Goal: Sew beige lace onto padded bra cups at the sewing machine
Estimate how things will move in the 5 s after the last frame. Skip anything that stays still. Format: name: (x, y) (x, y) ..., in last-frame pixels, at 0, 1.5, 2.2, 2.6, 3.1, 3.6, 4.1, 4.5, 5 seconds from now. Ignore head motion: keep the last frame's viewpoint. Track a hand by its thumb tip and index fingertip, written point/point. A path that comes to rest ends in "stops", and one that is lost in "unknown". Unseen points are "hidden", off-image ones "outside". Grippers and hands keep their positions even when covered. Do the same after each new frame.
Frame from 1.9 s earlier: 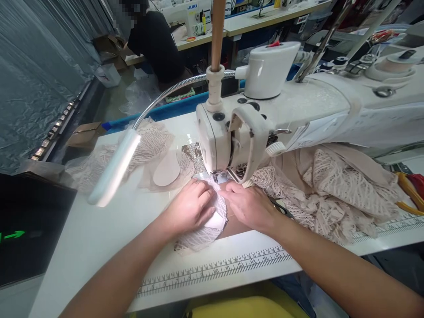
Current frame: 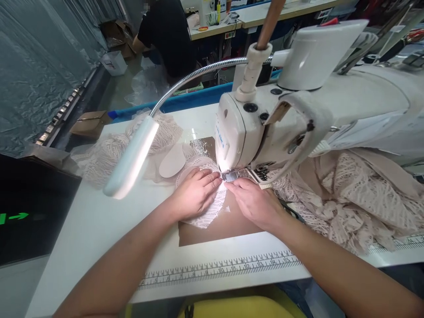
padded bra cup with beige lace: (201, 193) (201, 187) stops
left hand: (216, 194)/(224, 180) (221, 207)/(222, 195) (215, 198)/(212, 206) (222, 209)/(227, 196) (219, 219)/(227, 214) (220, 218)/(220, 217) (221, 218)/(217, 218) (222, 218)/(222, 216) (215, 199)/(224, 187)
right hand: (237, 191)/(225, 185) (240, 200)/(227, 199) (238, 206)/(226, 204) (236, 211)/(226, 209) (232, 224)/(223, 218) (236, 228)/(222, 220) (239, 220)/(226, 216) stops

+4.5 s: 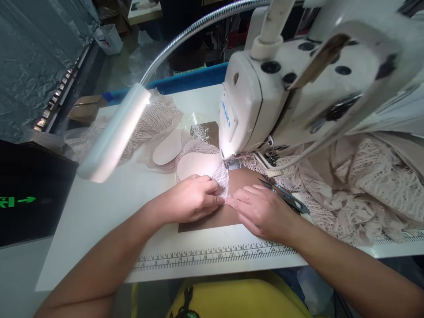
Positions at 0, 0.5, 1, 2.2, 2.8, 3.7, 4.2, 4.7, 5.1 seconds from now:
padded bra cup with beige lace: (201, 171) (201, 173) (201, 173) (200, 166) (196, 160) (203, 185) (206, 185) stops
left hand: (223, 206)/(223, 204) (216, 187)/(226, 175) (216, 186)/(226, 175) (215, 189)/(228, 182) (214, 181)/(226, 172) unknown
right hand: (239, 208)/(228, 204) (240, 207)/(229, 205) (242, 198)/(230, 197) (242, 185)/(229, 179) (243, 180)/(228, 172) (245, 184)/(230, 178) (248, 189)/(237, 189) (238, 193)/(238, 198) (239, 193)/(239, 198)

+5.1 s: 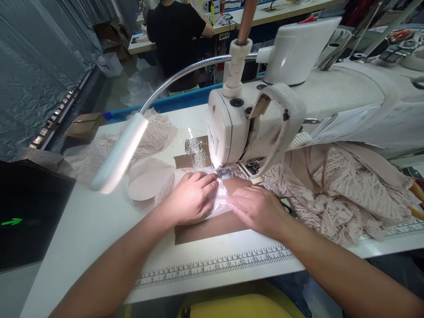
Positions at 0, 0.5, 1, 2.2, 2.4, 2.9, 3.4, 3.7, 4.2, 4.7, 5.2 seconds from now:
padded bra cup with beige lace: (201, 193) (195, 187) (189, 181) (189, 186) (197, 229) (197, 229) (202, 250) (201, 254) (201, 260) (211, 247) (203, 210)
small black thread snips: (287, 204) (287, 204) (287, 204) (264, 196) (263, 204) (263, 205) (230, 219) (222, 224) (221, 227) (230, 211) (232, 200)
left hand: (215, 198)/(220, 183) (214, 195)/(220, 184) (205, 188)/(215, 180) (194, 195)/(203, 194) (213, 266)/(228, 252) (199, 202)/(199, 193) (209, 219)/(213, 215) (211, 222)/(212, 220) (215, 228)/(207, 231) (207, 219)/(203, 218) (200, 176)/(203, 176)
right hand: (232, 201)/(232, 206) (230, 198)/(227, 200) (228, 199)/(223, 195) (268, 204)/(263, 203) (281, 214)/(261, 206) (270, 210)/(251, 194) (224, 214)/(214, 201) (217, 218)/(212, 214) (216, 222)/(213, 217) (222, 209)/(228, 208) (234, 199)/(221, 191)

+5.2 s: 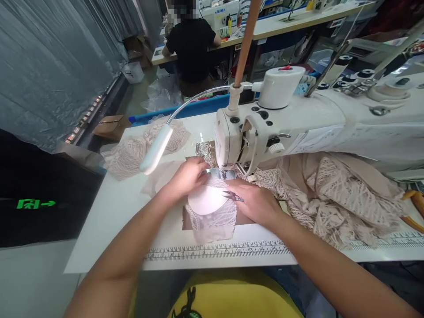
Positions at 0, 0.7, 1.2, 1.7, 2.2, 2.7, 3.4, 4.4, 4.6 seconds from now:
padded bra cup with beige lace: (209, 204) (208, 199) (207, 195) (203, 187) (203, 184) (203, 181) (202, 179) (203, 181) (219, 219)
small black thread snips: (233, 196) (232, 195) (233, 196) (232, 201) (231, 197) (229, 205) (228, 197) (239, 189) (235, 192)
left hand: (208, 174)/(211, 175) (218, 192)/(223, 178) (214, 192)/(224, 182) (212, 188)/(222, 178) (216, 189)/(221, 177) (218, 195)/(226, 186) (220, 195)/(225, 183) (205, 190)/(206, 193) (215, 231)/(222, 232)
right hand: (236, 197)/(225, 190) (235, 195)/(225, 184) (235, 195)/(225, 184) (235, 199)/(222, 188) (237, 195)/(226, 186) (239, 203)/(224, 194) (237, 195)/(226, 184) (234, 188)/(226, 181) (228, 195)/(222, 182)

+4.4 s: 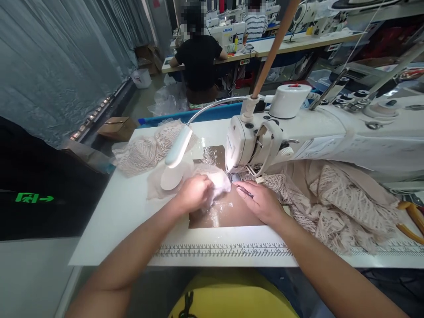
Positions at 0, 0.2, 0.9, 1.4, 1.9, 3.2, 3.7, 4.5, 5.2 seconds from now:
padded bra cup with beige lace: (211, 181) (225, 218) (230, 240) (232, 238) (230, 236) (258, 245) stops
padded bra cup with beige lace: (170, 178) (170, 178) (170, 178) (170, 178) (170, 178) (205, 224) stops
small black thread snips: (244, 191) (242, 193) (243, 201) (243, 204) (247, 198) (230, 193) (230, 195) (233, 206) (233, 194)
left hand: (212, 191)/(212, 194) (222, 230)/(228, 231) (231, 212)/(230, 209) (233, 208)/(230, 210) (223, 204)/(218, 201) (222, 203)/(216, 202) (222, 201)/(221, 205) (201, 208)/(201, 203) (220, 203)/(216, 206)
right hand: (240, 189)/(232, 183) (234, 196)/(228, 184) (235, 204)/(226, 191) (237, 206)/(227, 201) (237, 201)/(233, 191) (221, 196)/(218, 197) (227, 197)/(223, 194) (223, 206)/(229, 214) (224, 196)/(220, 192)

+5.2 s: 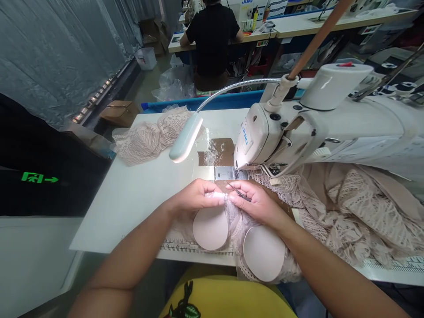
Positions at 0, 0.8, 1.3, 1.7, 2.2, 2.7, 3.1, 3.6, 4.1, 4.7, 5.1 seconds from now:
padded bra cup with beige lace: (210, 225) (212, 227) (217, 226) (216, 224) (214, 226) (214, 231) (216, 232) (219, 199) (222, 201) (223, 190) (222, 181)
small black thread snips: (240, 193) (238, 198) (236, 194) (236, 193) (234, 192) (233, 203) (240, 201) (248, 198) (243, 198) stops
left hand: (226, 202)/(220, 205) (228, 203)/(223, 208) (218, 198)/(216, 201) (217, 194)/(219, 187) (226, 202)/(223, 207) (228, 209)/(217, 215) (232, 206)/(224, 212) (222, 172)/(225, 167) (236, 204)/(236, 182) (227, 195)/(233, 176) (221, 189)/(233, 175)
right hand: (231, 195)/(226, 189) (229, 199)/(227, 199) (227, 199)/(225, 198) (230, 197)/(229, 200) (233, 196)/(228, 196) (229, 206)/(227, 204) (232, 203)/(242, 202) (248, 199)/(237, 196) (249, 199)/(236, 189) (251, 198)/(237, 185) (252, 201)/(237, 190)

